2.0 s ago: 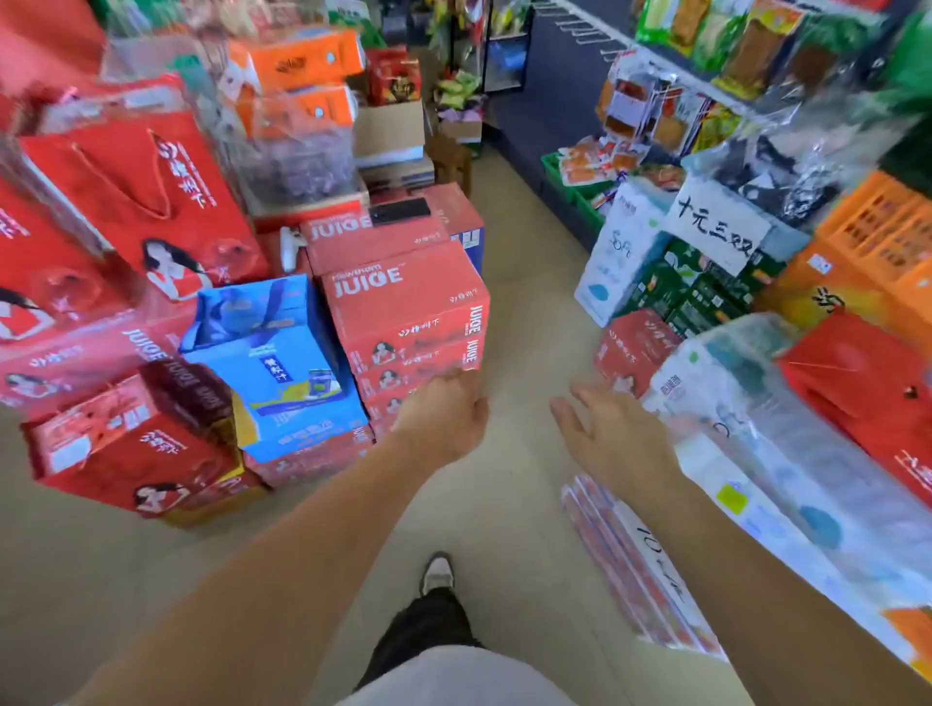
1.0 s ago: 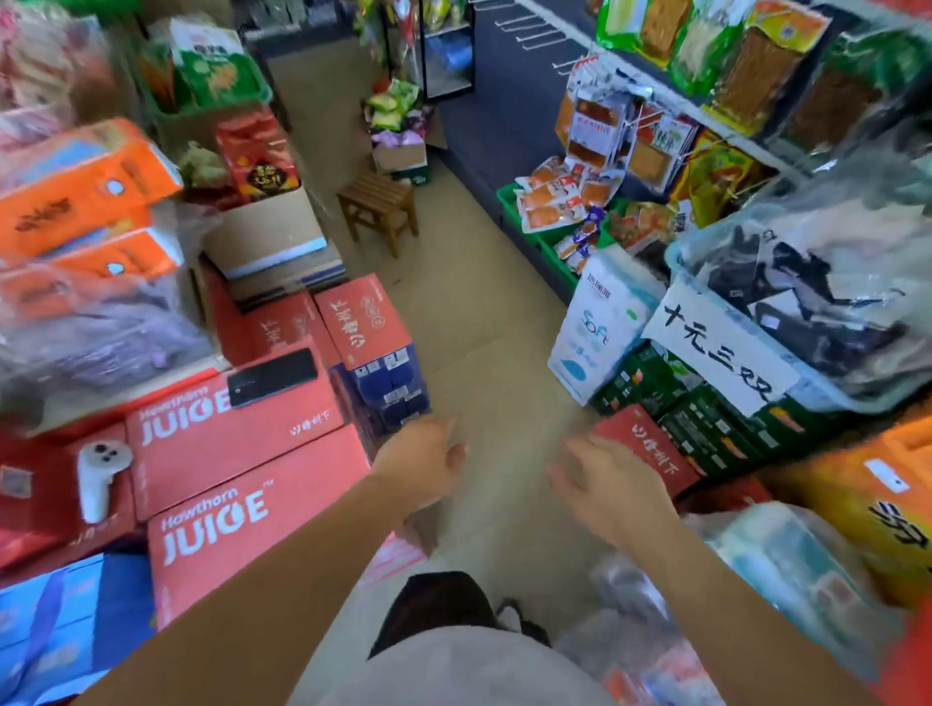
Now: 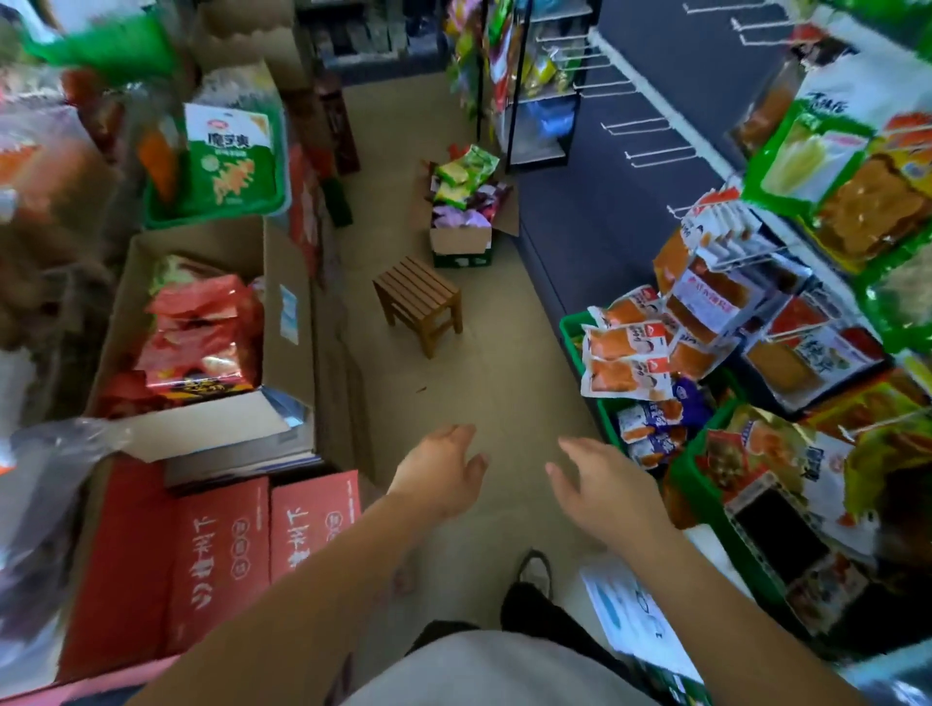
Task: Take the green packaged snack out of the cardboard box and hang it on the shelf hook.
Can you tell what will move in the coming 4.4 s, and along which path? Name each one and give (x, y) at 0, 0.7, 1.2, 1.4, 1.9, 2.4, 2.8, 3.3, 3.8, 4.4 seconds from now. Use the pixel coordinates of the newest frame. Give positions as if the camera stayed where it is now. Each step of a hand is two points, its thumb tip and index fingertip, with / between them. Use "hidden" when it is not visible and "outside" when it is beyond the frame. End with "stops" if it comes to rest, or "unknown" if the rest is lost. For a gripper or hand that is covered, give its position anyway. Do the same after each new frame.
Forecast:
green durian candy bag: (467, 169) (467, 169) (467, 169) (467, 169) (467, 169) (467, 169) (467, 169) (469, 169) (472, 196) (482, 196)
green durian candy bag: hidden hidden hidden hidden hidden hidden hidden (448, 147) (450, 193) (452, 185)
left hand: (484, 452)/(469, 427) (423, 210)/(406, 203) (447, 127)/(437, 132) (462, 106)/(451, 112) (455, 68)/(445, 76) (439, 45)/(432, 52) (435, 54)/(429, 61) (451, 134)/(449, 137) (455, 163)/(454, 157) (468, 151)/(465, 154)
right hand: (553, 464)/(564, 448) (487, 205)/(494, 197) (504, 124)/(511, 132) (515, 95)/(519, 103) (511, 59)/(512, 69) (475, 29)/(478, 41) (461, 32)/(464, 44) (467, 123)/(472, 126) (473, 165)/(487, 164) (481, 161)/(486, 159)

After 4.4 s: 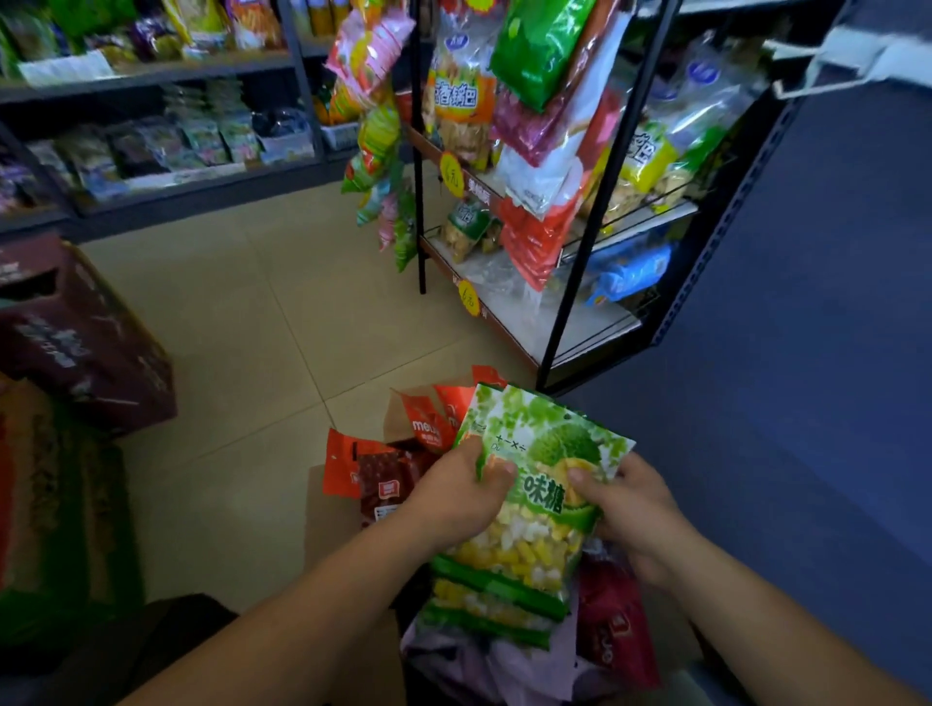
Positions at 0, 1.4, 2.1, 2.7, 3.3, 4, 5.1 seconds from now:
green durian candy bag: (532, 502) (568, 509) (614, 472) (772, 411) outside (891, 288) (758, 224)
green durian candy bag: (488, 611) (481, 482) (560, 469) hidden hidden hidden hidden
left hand: (518, 462)/(491, 445) (509, 421)/(483, 408) (550, 386)/(574, 387) (907, 149)/(917, 203) outside outside outside
right hand: (565, 475)/(574, 460) (606, 413)/(596, 394) (668, 407)/(656, 382) outside unknown

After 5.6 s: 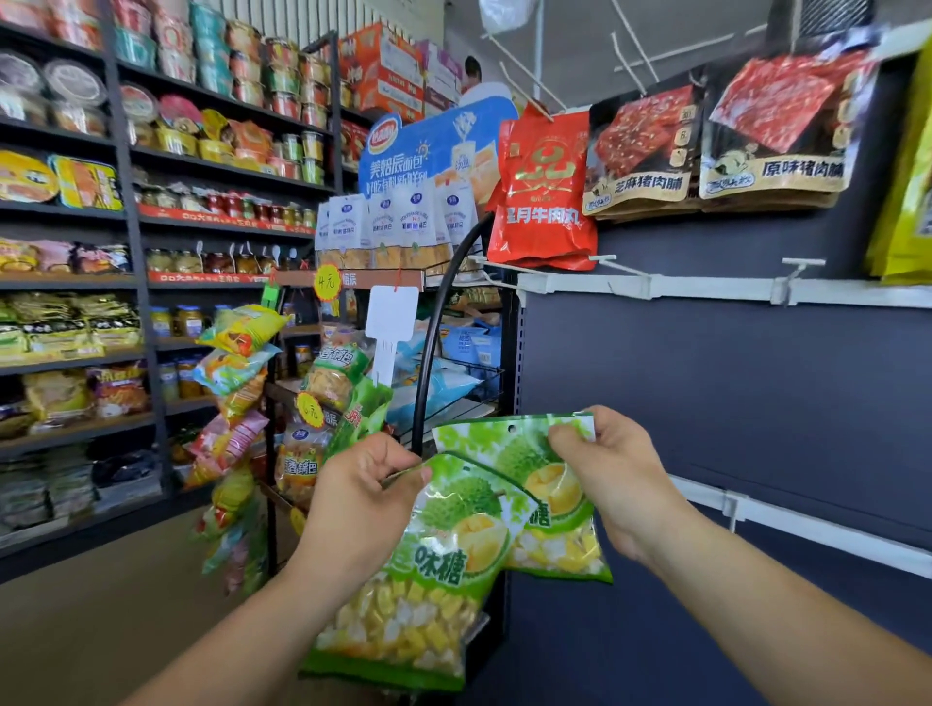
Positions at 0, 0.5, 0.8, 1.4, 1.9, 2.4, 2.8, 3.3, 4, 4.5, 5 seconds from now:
green durian candy bag: (422, 568) (423, 428) (416, 387) (433, 397) (441, 399) (441, 412) (407, 397) (425, 393) (443, 386) (484, 346) (505, 353)
green durian candy bag: (542, 495) (495, 383) (464, 308) (491, 320) (489, 292) stops
green durian candy bag: hidden hidden hidden hidden hidden (493, 392) (502, 363) (472, 312) (505, 347) stops
left hand: (426, 468)/(415, 479) (435, 342)/(422, 350) (433, 323)/(419, 326) (442, 329)/(435, 334) (442, 329)/(439, 320) (425, 327)/(428, 313) (415, 339)/(419, 331) (428, 328)/(431, 317) (441, 320)/(443, 315) (450, 339)/(446, 314) (501, 331)/(492, 301)
right hand: (546, 427)/(561, 443) (495, 328)/(497, 330) (495, 276)/(498, 278) (510, 277)/(515, 280) (506, 320)/(514, 315) (503, 363)/(514, 364) (511, 312)/(516, 310) (491, 269)/(499, 273) (484, 309)/(494, 322) (495, 275)/(498, 275) (510, 277)/(515, 281)

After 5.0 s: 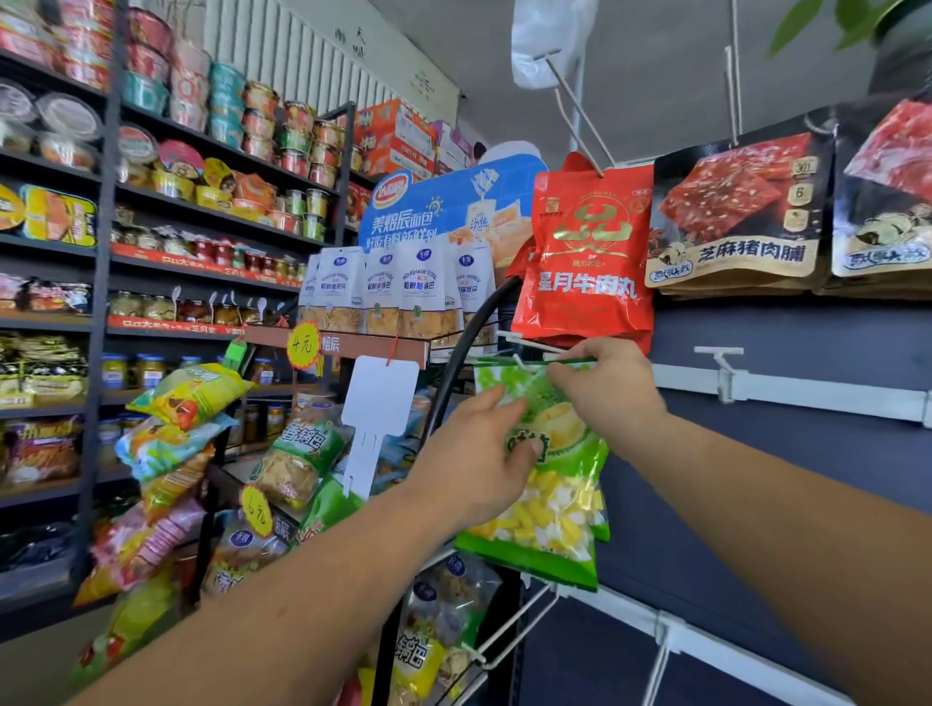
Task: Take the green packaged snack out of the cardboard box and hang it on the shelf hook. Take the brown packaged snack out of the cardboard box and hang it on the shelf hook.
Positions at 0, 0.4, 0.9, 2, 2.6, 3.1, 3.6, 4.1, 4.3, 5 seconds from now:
green durian candy bag: (542, 473) (526, 457) (536, 427) stops
left hand: (538, 441)/(523, 392) (497, 476)/(496, 433) (428, 633)/(440, 592) outside outside outside outside outside outside outside
right hand: (550, 362)/(556, 368) (528, 456)/(533, 416) (451, 617)/(479, 584) outside outside outside outside outside outside outside

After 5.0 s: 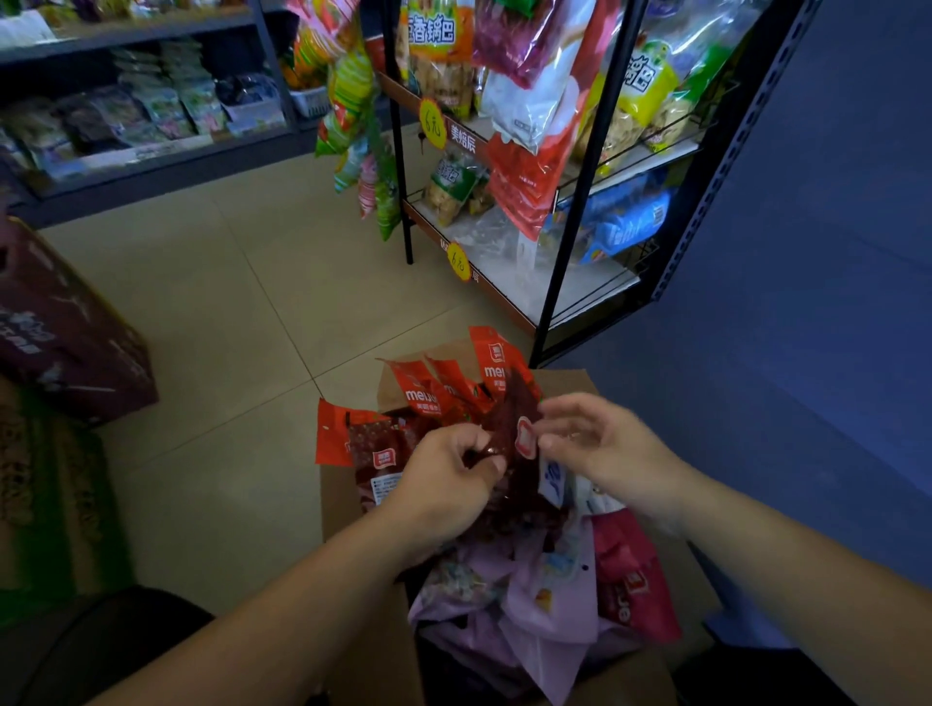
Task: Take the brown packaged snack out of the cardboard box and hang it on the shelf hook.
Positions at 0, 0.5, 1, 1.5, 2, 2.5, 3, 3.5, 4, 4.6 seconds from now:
brown plum candy bag: (524, 459) (555, 502) (615, 428) outside hidden hidden hidden hidden hidden hidden
brown plum candy bag: hidden hidden (502, 462) (749, 318) outside hidden hidden hidden hidden hidden
left hand: (497, 458)/(503, 473) (499, 472)/(494, 462) (501, 405)/(502, 415) (738, 194)/(756, 218) unknown
right hand: (539, 440)/(534, 409) (564, 439)/(571, 436) (634, 380)/(641, 380) outside unknown

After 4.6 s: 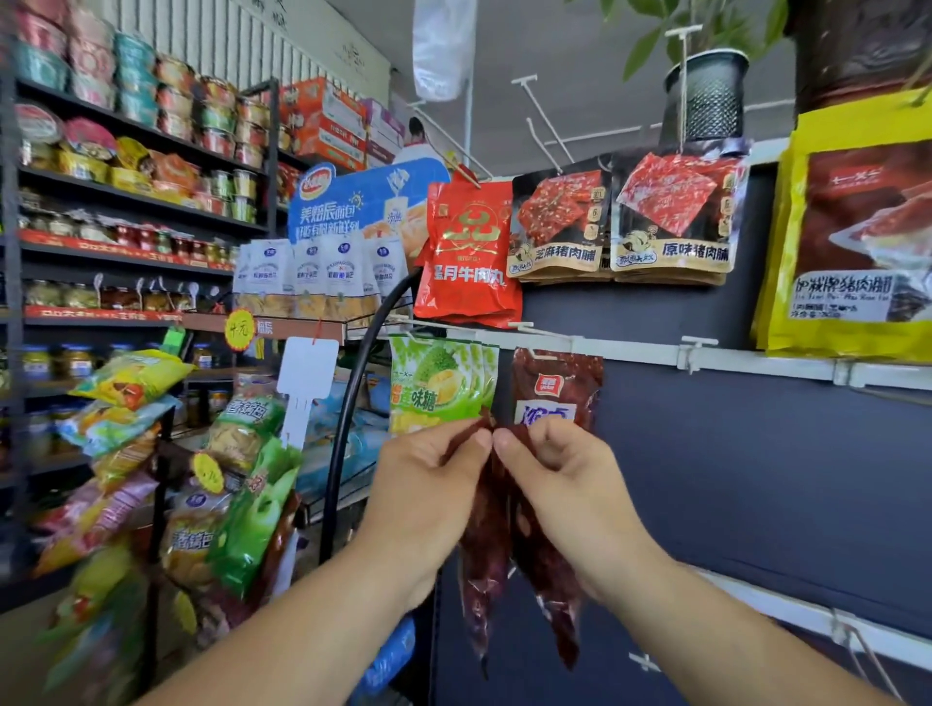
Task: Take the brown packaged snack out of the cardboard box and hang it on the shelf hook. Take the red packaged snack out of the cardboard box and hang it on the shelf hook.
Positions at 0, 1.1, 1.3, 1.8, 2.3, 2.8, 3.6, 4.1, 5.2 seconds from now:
brown plum candy bag: (542, 560) (557, 461) (541, 431) (558, 420) (581, 460) hidden hidden hidden hidden
brown plum candy bag: (485, 546) (393, 529) (408, 517) (462, 500) (516, 461) (541, 437) (535, 428) (525, 466) hidden
left hand: (481, 438)/(508, 427) (427, 427)/(428, 435) (437, 421)/(436, 428) (469, 398)/(475, 407) (470, 368)/(474, 368) (496, 402)/(488, 378) (454, 494)/(448, 463) outside outside
right hand: (496, 436)/(514, 469) (561, 378)/(565, 387) (545, 352)/(550, 365) (563, 361)/(571, 370) (538, 377)/(539, 384) (555, 355)/(562, 372) (508, 468)/(517, 433) outside outside

